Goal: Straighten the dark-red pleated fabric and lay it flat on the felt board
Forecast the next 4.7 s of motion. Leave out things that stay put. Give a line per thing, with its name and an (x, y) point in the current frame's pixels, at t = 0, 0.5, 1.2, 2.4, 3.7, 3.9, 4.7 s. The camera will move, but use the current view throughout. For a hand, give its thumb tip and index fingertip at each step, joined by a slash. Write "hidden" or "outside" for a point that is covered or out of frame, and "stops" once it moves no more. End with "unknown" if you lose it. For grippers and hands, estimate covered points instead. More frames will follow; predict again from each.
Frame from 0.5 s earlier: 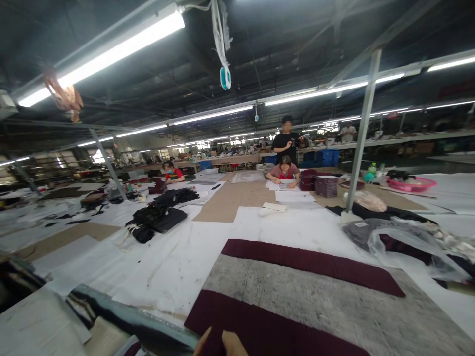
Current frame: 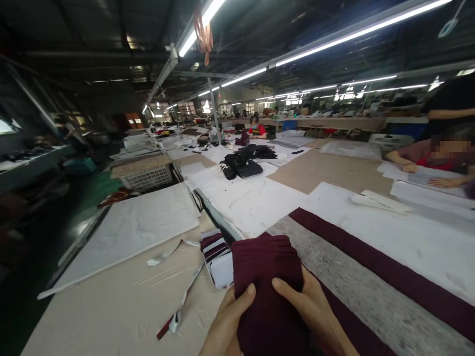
dark-red pleated fabric stack: (269, 292) (252, 290) (247, 287) (245, 286) (240, 280) stops
left hand: (255, 281)/(257, 272) (236, 281)/(237, 266) (233, 279)/(234, 275) (232, 278)/(230, 278) (229, 273)/(227, 272) (232, 272)/(230, 271) (231, 273)/(234, 269)
right hand: (273, 276)/(272, 263) (280, 277)/(280, 263) (274, 280)/(270, 282) (271, 275)/(269, 260) (266, 274)/(263, 273) (263, 273)/(271, 291) (265, 276)/(270, 294)

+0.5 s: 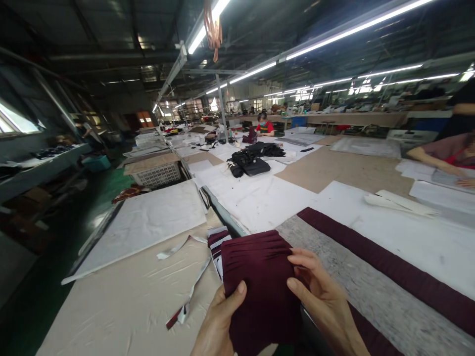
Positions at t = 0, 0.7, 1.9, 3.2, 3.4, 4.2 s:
dark-red pleated fabric stack: (261, 289) (256, 285) (254, 284) (249, 278) stops
left hand: (245, 279)/(245, 264) (242, 277)/(242, 273) (241, 276)/(239, 275) (237, 271)/(235, 269) (241, 270)/(239, 269) (240, 270)/(242, 267)
right hand: (290, 277)/(290, 264) (284, 280)/(279, 282) (281, 275)/(278, 259) (276, 274)/(272, 272) (272, 273)/(280, 291) (274, 276)/(279, 294)

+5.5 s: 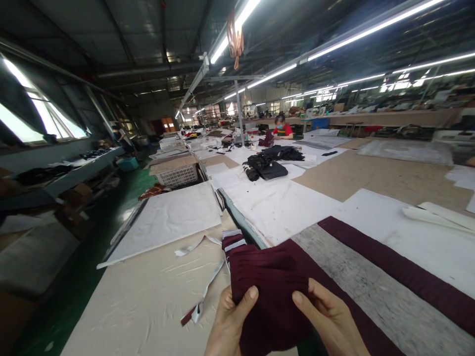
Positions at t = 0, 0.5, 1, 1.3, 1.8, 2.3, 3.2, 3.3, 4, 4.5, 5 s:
left hand: (256, 286)/(256, 281) (261, 291)/(261, 280) (260, 294)/(262, 284) (259, 288)/(261, 280) (263, 293)/(266, 279) (259, 291)/(265, 282) (233, 272)/(245, 263) (232, 271)/(245, 261) (222, 265)/(237, 253) (233, 274)/(247, 265) (260, 294)/(259, 279)
right hand: (293, 292)/(282, 281) (292, 291)/(290, 297) (297, 293)/(296, 266) (295, 293)/(284, 276) (290, 281)/(283, 281) (293, 281)/(291, 261) (286, 284)/(276, 270) (288, 285)/(276, 271) (291, 285)/(285, 274) (289, 287)/(277, 272) (288, 287)/(285, 266)

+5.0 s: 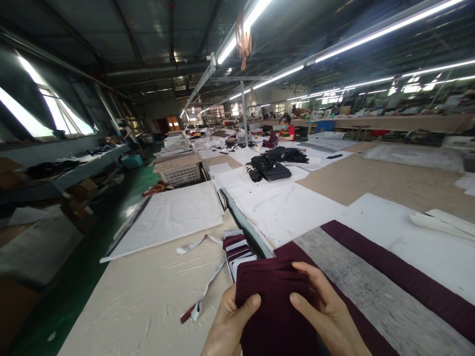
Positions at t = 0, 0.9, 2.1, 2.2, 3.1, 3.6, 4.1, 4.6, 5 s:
dark-red pleated fabric stack: (275, 308) (274, 304) (254, 286) (254, 286) (261, 282) outside outside outside outside
left hand: (264, 295)/(263, 279) (263, 298)/(260, 276) (239, 268)/(237, 264) (239, 269)/(236, 265) (250, 281)/(246, 270) unknown
right hand: (293, 289)/(289, 268) (288, 284)/(279, 269) (284, 300)/(292, 321) unknown

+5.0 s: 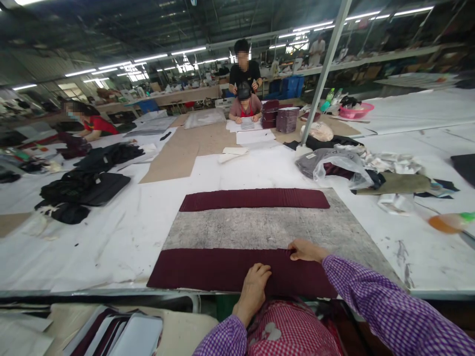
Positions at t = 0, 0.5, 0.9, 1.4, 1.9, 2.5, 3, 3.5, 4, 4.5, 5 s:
left hand: (263, 283)/(275, 274) (263, 282)/(275, 268) (263, 283)/(276, 269) (264, 288)/(277, 273) (264, 288)/(277, 273) (265, 289)/(277, 272) (267, 289)/(279, 268) (275, 288)/(284, 274) (266, 282)/(276, 271) (269, 284)/(276, 274) (272, 262)/(274, 255)
right hand: (289, 258)/(291, 257) (290, 257)/(290, 254) (289, 257)/(291, 254) (289, 257)/(289, 252) (288, 256)/(287, 251) (287, 258)/(279, 249) (279, 258)/(275, 252) (287, 259)/(287, 254) (295, 255)/(297, 253) (294, 256)/(296, 253) (301, 259)/(294, 259)

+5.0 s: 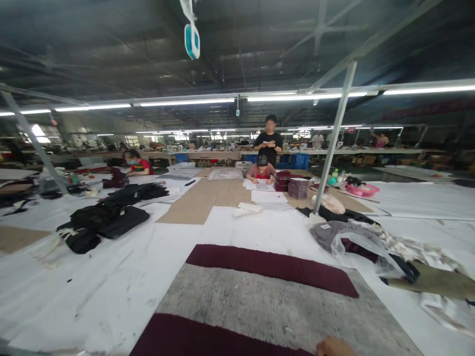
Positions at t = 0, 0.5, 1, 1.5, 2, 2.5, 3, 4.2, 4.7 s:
left hand: outside/(296, 352) outside outside outside outside outside outside outside outside
right hand: outside outside outside outside outside outside outside outside outside/(301, 355)

